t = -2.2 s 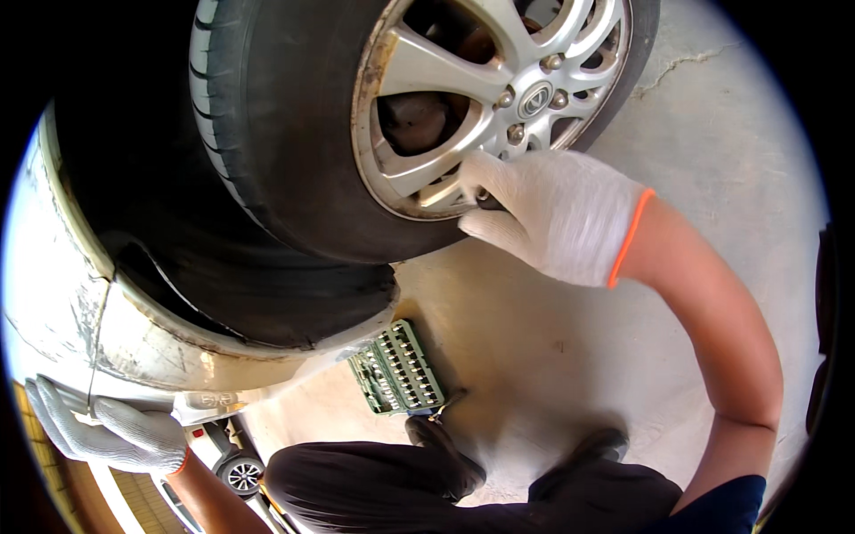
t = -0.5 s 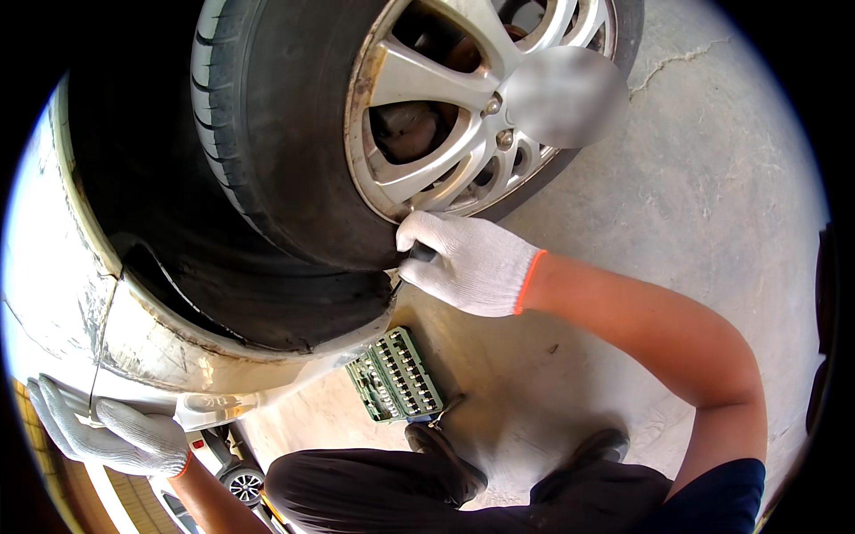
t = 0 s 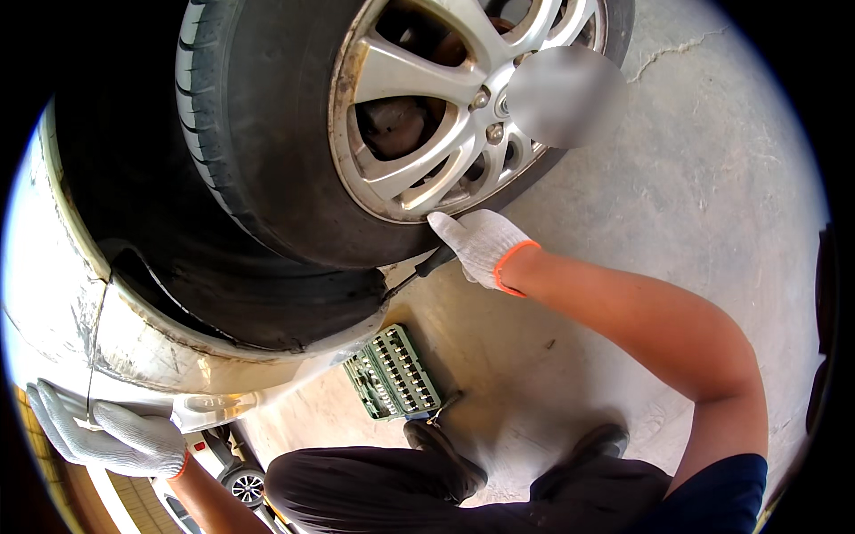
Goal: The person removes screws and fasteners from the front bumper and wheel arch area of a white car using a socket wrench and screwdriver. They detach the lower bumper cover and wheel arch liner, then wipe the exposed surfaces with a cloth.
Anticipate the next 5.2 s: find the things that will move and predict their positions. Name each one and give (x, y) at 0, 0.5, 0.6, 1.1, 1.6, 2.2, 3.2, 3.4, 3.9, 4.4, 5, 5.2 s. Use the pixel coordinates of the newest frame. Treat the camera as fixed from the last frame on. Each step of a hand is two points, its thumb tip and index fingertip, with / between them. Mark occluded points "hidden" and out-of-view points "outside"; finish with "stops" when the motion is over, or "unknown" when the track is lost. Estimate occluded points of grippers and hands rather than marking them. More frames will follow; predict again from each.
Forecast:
black-handled socket driver: (425, 268) (413, 267) (415, 267) (411, 270) (416, 270) (399, 280) (415, 267) (410, 261) (415, 262) stops
right hand: (434, 222)/(454, 253) (417, 236)/(428, 240) (420, 237)/(427, 238) (419, 251)/(426, 236) (427, 246)/(439, 238) (403, 254)/(412, 245) (414, 243)/(430, 236) (421, 226)/(436, 230) (426, 225)/(436, 236) (417, 219)/(450, 247) (425, 245)/(435, 235) (429, 242)/(434, 231)

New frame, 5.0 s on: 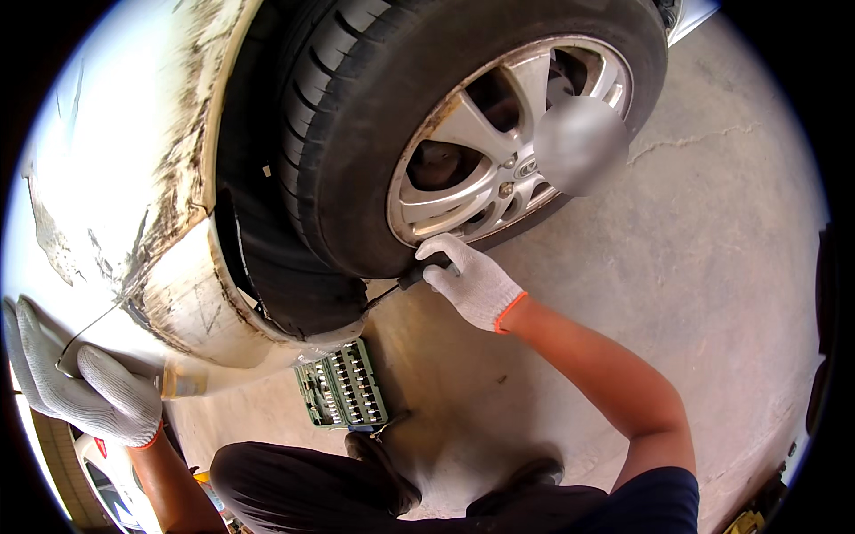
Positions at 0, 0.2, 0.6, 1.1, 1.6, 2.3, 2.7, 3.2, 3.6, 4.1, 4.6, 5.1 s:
black-handled socket driver: (409, 279) (407, 281) (402, 285) (405, 284) (407, 282) (409, 285) (407, 286) (403, 286) (408, 285) (405, 286) (438, 323) (453, 421)
right hand: (419, 269)/(427, 262) (421, 267)/(426, 259) (420, 255)/(429, 254) (414, 253)/(427, 256) (417, 257)/(430, 261) (420, 253)/(432, 259) (418, 262)/(425, 262) (416, 263)/(425, 260) (411, 259)/(425, 261) (419, 269)/(426, 263) (441, 308)/(445, 308) (370, 303)/(388, 316)

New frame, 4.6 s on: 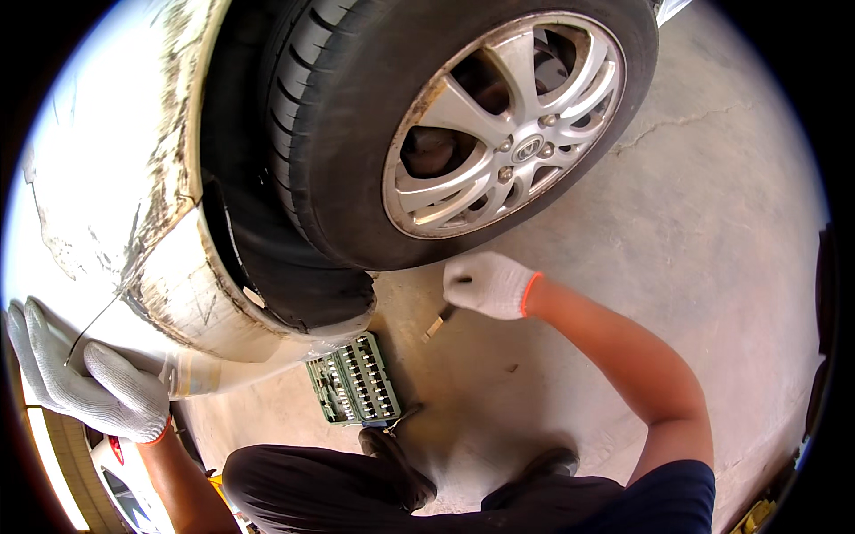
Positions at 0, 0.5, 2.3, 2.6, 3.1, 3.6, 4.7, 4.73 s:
black-handled socket driver: (445, 314) (465, 413) (465, 413) (465, 413) (465, 413) hidden (446, 360) (442, 353)
black plastic wheel arch liner: (286, 284) (286, 284) (286, 284) (287, 290) (280, 280) (314, 234) (331, 173) (324, 169)
left hand: (76, 346)/(33, 310) (78, 347)/(29, 308) (77, 335)/(30, 299) (77, 345)/(28, 306) (144, 356)/(97, 313) (353, 325)/(273, 248) (367, 305)/(314, 242) (367, 306)/(312, 243)
right hand: (448, 298)/(453, 299) (377, 297)/(396, 309) (494, 338)/(494, 340) (346, 316)/(347, 290) (331, 320)/(332, 301) (372, 290)/(385, 283) (463, 373)/(458, 370) (463, 365)/(456, 363)

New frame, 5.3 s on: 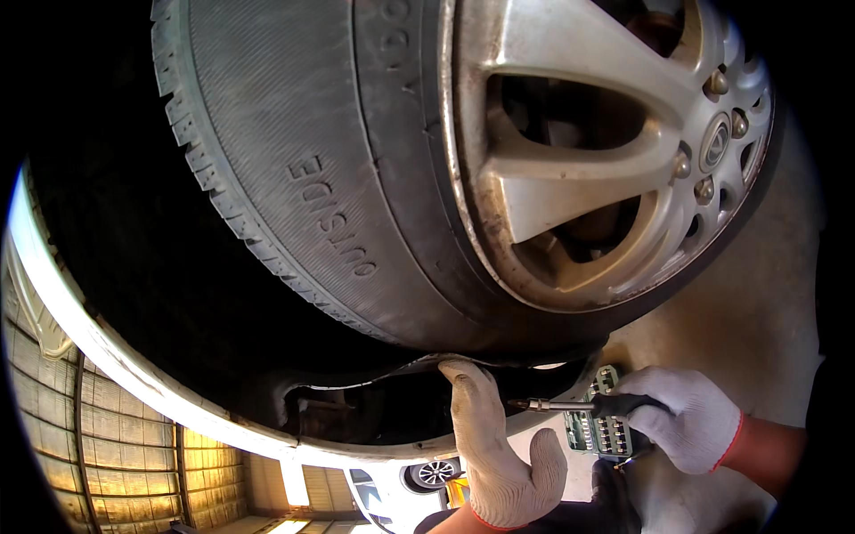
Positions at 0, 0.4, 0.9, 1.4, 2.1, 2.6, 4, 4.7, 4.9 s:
black-handled socket driver: (596, 406) (588, 408) (454, 420) (420, 423) (416, 421) (410, 419) hidden hidden hidden
black plastic wheel arch liner: (387, 367) (387, 368) (383, 377) (374, 404) (393, 383) (398, 380) (415, 391) hidden hidden
left hand: (529, 423)/(459, 369) (551, 422)/(503, 365) (588, 449)/(543, 367) (545, 484)/(515, 381) (540, 487)/(522, 386) (551, 477)/(532, 380) (549, 444)/(563, 440) (606, 346)/(620, 303) (611, 328)/(629, 296)
right hand: (631, 421)/(621, 397) (617, 425)/(612, 405) (542, 431)/(525, 398) (490, 455)/(475, 424) (487, 437)/(465, 422) (491, 437)/(471, 422) (522, 398)/(512, 370) (556, 363)/(564, 349) (578, 352)/(580, 337)

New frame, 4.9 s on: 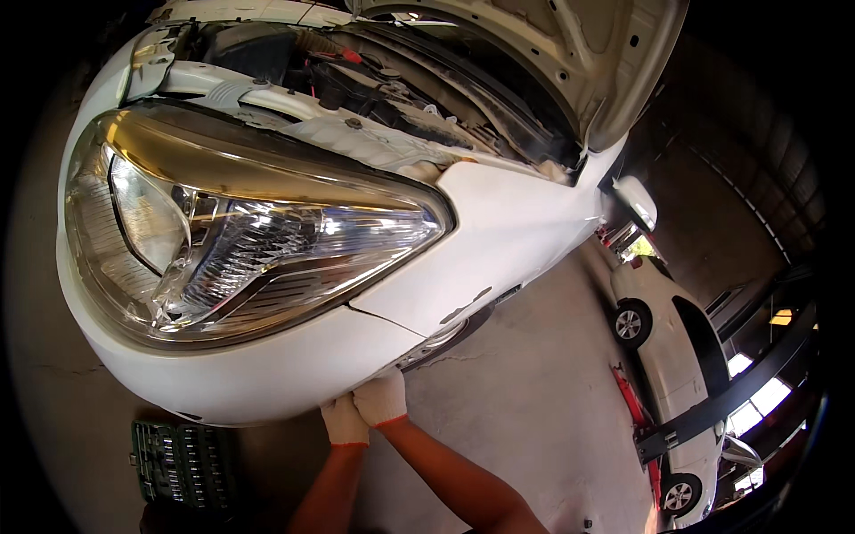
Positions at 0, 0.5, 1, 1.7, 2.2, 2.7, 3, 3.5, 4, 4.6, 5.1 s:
left hand: (339, 378)/(345, 371) (343, 382)/(352, 381) (341, 379)/(346, 378) (347, 377)/(361, 383) (342, 380)/(346, 379) (334, 375)/(342, 376) (339, 375)/(350, 381) (343, 379)/(345, 371) (344, 380)/(348, 383) (347, 383)/(350, 379) (334, 378)/(343, 378)
right hand: (349, 375)/(349, 370) (368, 363)/(365, 361) (356, 372)/(354, 372) (373, 362)/(373, 359) (363, 360)/(364, 355) (358, 363)/(360, 352) (355, 367)/(353, 356) (357, 362)/(359, 350) (364, 360)/(368, 350) (361, 365)/(365, 352) (364, 363)/(373, 350)

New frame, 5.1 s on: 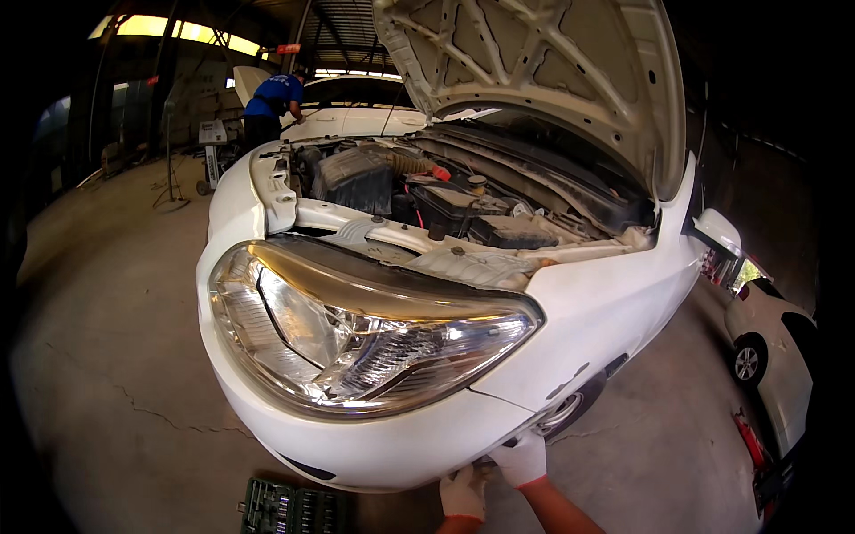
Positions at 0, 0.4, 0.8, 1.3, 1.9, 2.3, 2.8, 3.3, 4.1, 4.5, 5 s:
black-handled socket driver: hidden hidden hidden hidden hidden hidden hidden (513, 497) outside outside outside
white front bumper cover: (387, 451) (387, 451) (387, 451) (387, 451) (387, 451) (387, 451) (387, 451) (387, 451) (387, 451) (404, 430) (420, 424)
left hand: (459, 455)/(467, 456) (468, 460)/(469, 456) (466, 458)/(475, 461) (477, 451)/(489, 460) (470, 450)/(477, 450) (466, 451)/(473, 450) (465, 451)/(477, 459) (486, 494)/(495, 512) outside (478, 492)/(486, 482) (461, 474)/(464, 460)
right hand: (486, 441)/(495, 430) (485, 441)/(492, 430) (528, 433)/(521, 410) (539, 413)/(525, 396) (527, 415)/(509, 398) (520, 416)/(505, 404) (528, 417)/(517, 409) (547, 465)/(533, 465) (475, 527)/(474, 524) (520, 423)/(505, 415) (532, 405)/(512, 400)

